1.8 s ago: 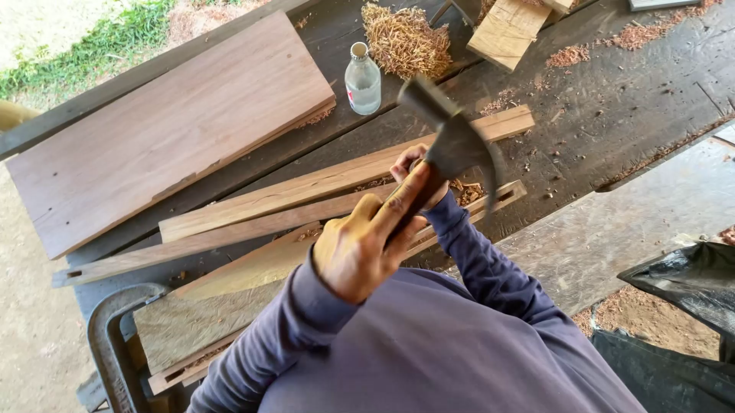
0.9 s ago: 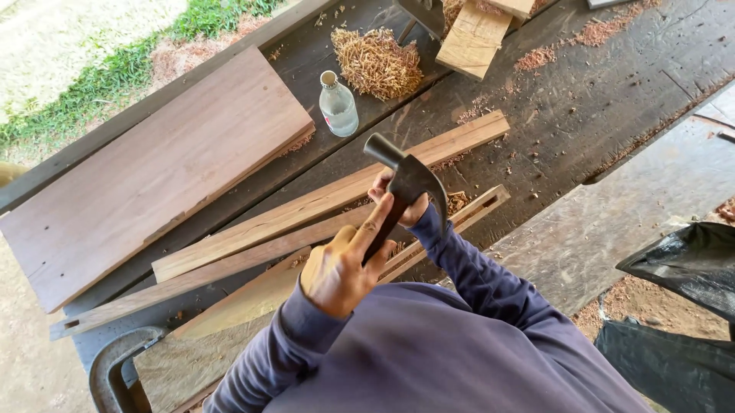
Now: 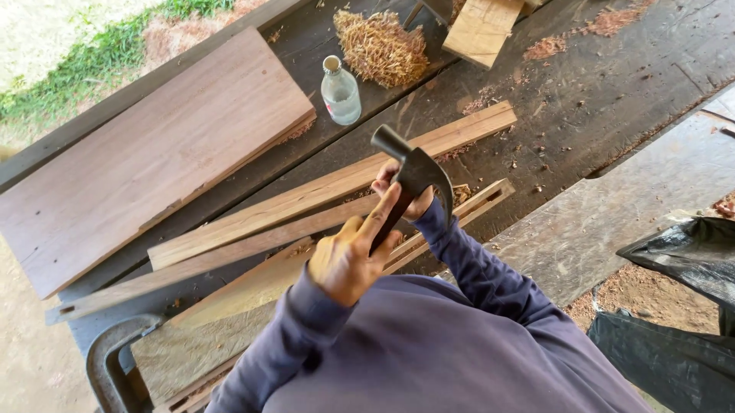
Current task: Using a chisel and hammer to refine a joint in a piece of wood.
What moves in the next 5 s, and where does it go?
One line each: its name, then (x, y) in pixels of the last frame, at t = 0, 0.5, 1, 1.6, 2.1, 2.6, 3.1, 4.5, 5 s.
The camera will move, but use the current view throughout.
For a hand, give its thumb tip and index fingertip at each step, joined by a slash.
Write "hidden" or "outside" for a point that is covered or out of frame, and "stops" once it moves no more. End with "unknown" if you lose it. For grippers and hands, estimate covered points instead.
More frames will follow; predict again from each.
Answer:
claw hammer: (408, 186) (414, 145) (351, 201) (269, 264) (326, 245) (324, 246) (287, 284) (311, 285) (310, 282)
wooden-handled chisel: (393, 177) (398, 178) (403, 180) (351, 222) (366, 215) (361, 215) (373, 190) (443, 148) (439, 159)
left hand: (399, 239)/(394, 185) (405, 225)/(386, 165) (361, 248)/(334, 204) (296, 300)/(258, 272) (337, 282)/(313, 248) (323, 287)/(301, 257) (311, 313)/(274, 293) (328, 314)/(298, 289) (328, 312)/(298, 286)
right hand: (377, 188)/(385, 174) (382, 198)/(380, 192) (381, 187)/(380, 187) (336, 229)/(340, 223) (337, 231)/(341, 222) (336, 229)/(342, 224) (354, 192)/(362, 188) (428, 136)/(434, 134) (416, 153)/(423, 151)

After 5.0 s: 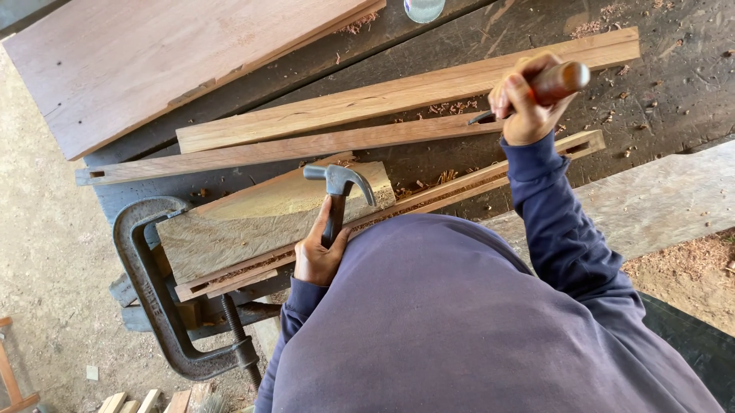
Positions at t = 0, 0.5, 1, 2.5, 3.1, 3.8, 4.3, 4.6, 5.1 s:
claw hammer: (336, 196) (452, 125) (572, 144) (528, 127) (502, 123) (500, 124) (496, 116) (493, 130) (475, 107)
wooden-handled chisel: (537, 92) (544, 89) (485, 111) (475, 109) (465, 105) (482, 97) (477, 93) (477, 96) (482, 114)
left hand: (349, 232)/(323, 197) (421, 200)/(397, 127) (488, 225)/(530, 155) (487, 192)/(510, 128) (472, 184)/(491, 125) (466, 172)/(489, 113) (462, 172)/(477, 110) (438, 174)/(475, 136) (449, 168)/(464, 93)
right hand: (511, 75)/(521, 75) (482, 90)/(492, 95) (460, 100)/(470, 109) (450, 104)/(461, 109) (445, 102)/(457, 96) (459, 93)/(469, 95) (452, 93)/(461, 94) (450, 92)/(462, 93) (458, 96)/(457, 100)

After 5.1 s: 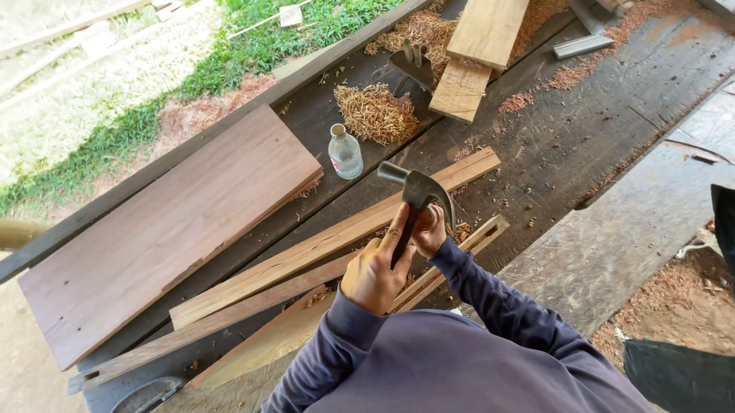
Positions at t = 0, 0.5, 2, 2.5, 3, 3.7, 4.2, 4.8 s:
claw hammer: (412, 206) (439, 205) (413, 215) (403, 211) (403, 192) (404, 194) (403, 173) (392, 172)
wooden-handled chisel: (425, 218) (415, 209) (402, 212) hidden hidden (393, 202) (395, 201) hidden
left hand: (416, 252)/(402, 201) (429, 262)/(425, 211) (407, 262)/(405, 218) (405, 253)/(388, 202) (404, 239)/(389, 195) (404, 239)/(387, 195) (406, 235)/(380, 192) (398, 227)/(370, 182)
right hand: (403, 213)/(403, 216) (395, 212)/(402, 211) (384, 217)/(391, 216) (390, 220)/(384, 216) (381, 222)/(379, 217) (377, 224)/(380, 217) (379, 215)/(379, 215) (386, 216)/(378, 209)

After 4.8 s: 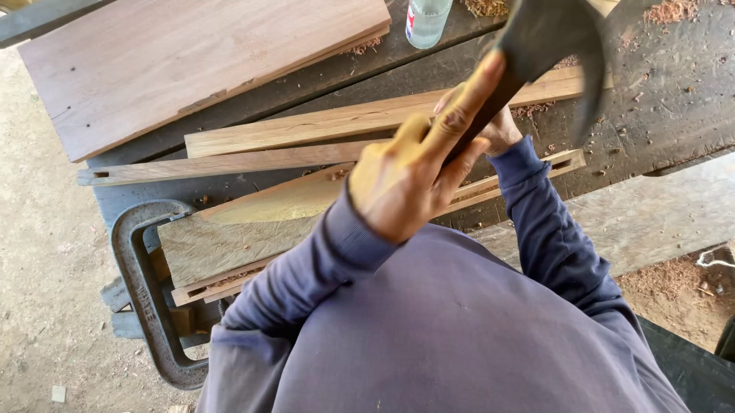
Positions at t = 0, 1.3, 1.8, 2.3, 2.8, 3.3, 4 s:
claw hammer: (523, 63) (342, 157) (316, 181) (348, 174) stops
wooden-handled chisel: hidden (387, 160) (536, 102) (526, 109) (529, 112) (530, 114) (553, 110)
left hand: (482, 146)/(485, 67) (352, 195)/(327, 153) (325, 216)/(302, 180) (356, 216)/(334, 174) stops
right hand: (454, 115)/(447, 103) (361, 172)/(364, 165) (504, 90)/(516, 81) (506, 92)/(511, 92) (509, 95)/(514, 96) (514, 97)/(514, 99) (601, 83)/(558, 88)

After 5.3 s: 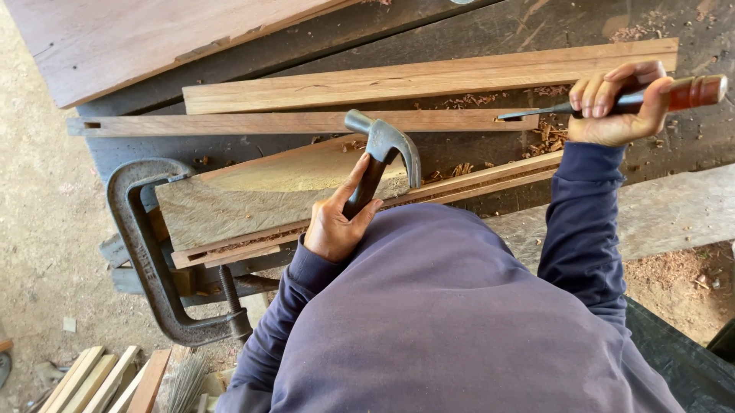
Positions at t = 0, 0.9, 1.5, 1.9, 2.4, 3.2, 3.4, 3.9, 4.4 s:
claw hammer: (378, 158) (378, 157) (385, 157) (559, 66) (701, 113) outside (651, 69) (651, 73) (668, 94)
wooden-handled chisel: (620, 102) (619, 103) (608, 98) (598, 84) (629, 72) (615, 85) (612, 88) (607, 79) (602, 71)
left hand: (379, 204)/(360, 153) (381, 204)/(363, 152) (385, 203)/(369, 150) (493, 157)/(516, 50) (613, 118)/(719, 81) outside (585, 122)/(660, 52) (575, 137)/(630, 67) (581, 155)/(647, 83)
right hand: (672, 83)/(619, 84) (669, 89)/(614, 89) (621, 82)/(592, 80) (579, 73)/(567, 78) (588, 76)/(581, 70) (577, 74)/(579, 52) (580, 74)/(581, 48) (564, 67)/(561, 70) (549, 69)/(550, 63)

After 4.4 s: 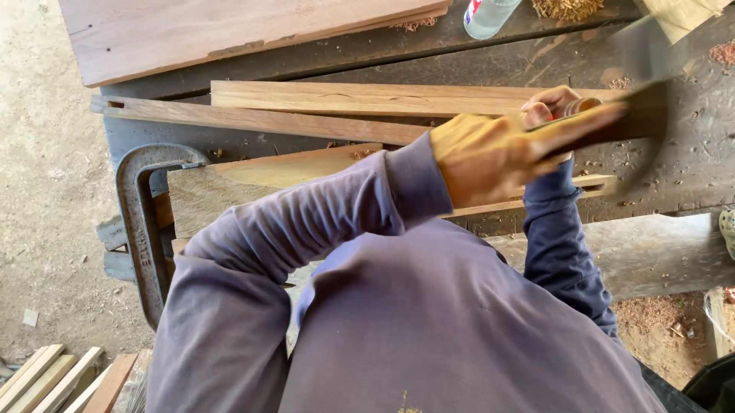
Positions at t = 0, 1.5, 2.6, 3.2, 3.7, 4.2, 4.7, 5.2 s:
claw hammer: (626, 117) (479, 131) (370, 173) (343, 231) (268, 237) (204, 233) (194, 206) (244, 128)
wooden-handled chisel: (578, 110) (604, 119) (547, 87) (509, 82) (380, 86) (329, 88) (318, 97) (305, 93)
narrow wooden rail with mortised ends: (316, 127) (316, 127) (316, 127) (325, 123) (256, 105) (239, 110) stops
left hand: (556, 167)/(609, 106) (446, 196)/(448, 124) (384, 212)/(358, 169) (363, 264)/(331, 230) (288, 272)/(255, 237) (224, 266)/(192, 235) (217, 246)/(173, 210) (277, 179)/(221, 133)
right hand: (533, 104)/(534, 100) (581, 99)/(577, 104) (518, 77)/(530, 77) (477, 71)/(503, 61) (348, 78)/(365, 77) (304, 79)/(317, 81) (291, 108)/(299, 102) (301, 84)/(290, 96)

